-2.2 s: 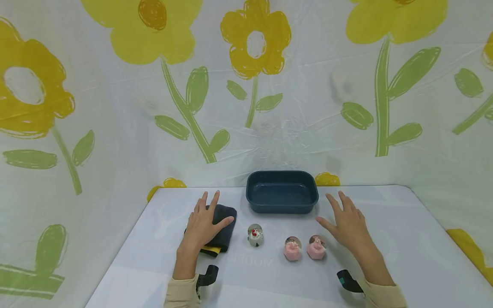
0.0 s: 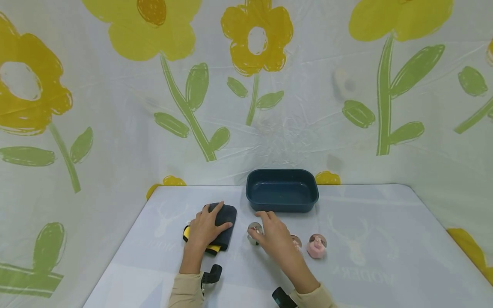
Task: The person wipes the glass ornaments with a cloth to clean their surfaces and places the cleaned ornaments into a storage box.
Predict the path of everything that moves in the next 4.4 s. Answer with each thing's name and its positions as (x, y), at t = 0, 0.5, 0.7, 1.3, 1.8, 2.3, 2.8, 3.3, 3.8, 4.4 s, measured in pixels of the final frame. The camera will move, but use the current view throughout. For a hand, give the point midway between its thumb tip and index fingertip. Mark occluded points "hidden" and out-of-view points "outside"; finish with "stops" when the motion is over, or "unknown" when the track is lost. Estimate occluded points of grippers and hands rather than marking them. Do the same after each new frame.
dark gray and yellow cloth: (214, 228) (214, 228) (214, 228) (216, 228) (217, 227) (218, 223) (239, 207) (254, 205) (265, 201) (266, 204)
snow globe with white base: (255, 233) (255, 233) (255, 233) (254, 232) (253, 228) (271, 206) (286, 198) (286, 192) (284, 191) (282, 195)
left hand: (226, 214) (228, 215) (228, 216) (229, 216) (229, 213) (227, 206) (241, 187) (255, 183) (262, 179) (265, 181)
right hand: (250, 223) (248, 229) (250, 231) (251, 234) (250, 228) (268, 210) (285, 201) (286, 194) (284, 194) (286, 198)

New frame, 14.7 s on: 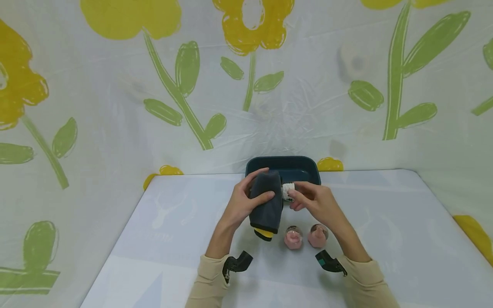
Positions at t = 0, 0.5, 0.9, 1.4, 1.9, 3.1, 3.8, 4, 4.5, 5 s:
snow globe with white base: (285, 192) (285, 190) (283, 189) (282, 189) (284, 192) (290, 190) (297, 188) stops
right hand: (289, 191) (288, 189) (287, 191) (287, 192) (289, 193) (290, 188) (295, 185) (294, 181) (292, 188) (294, 185)

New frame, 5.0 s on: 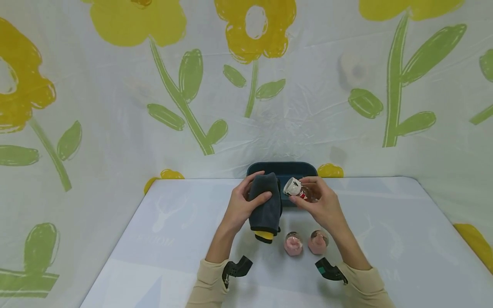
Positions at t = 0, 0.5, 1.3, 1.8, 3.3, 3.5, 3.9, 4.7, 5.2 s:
snow globe with white base: (297, 190) (293, 192) (288, 193) (288, 195) (286, 197) (285, 197) (284, 196) (287, 200) (286, 199)
right hand: (295, 190) (290, 194) (289, 196) (287, 198) stops

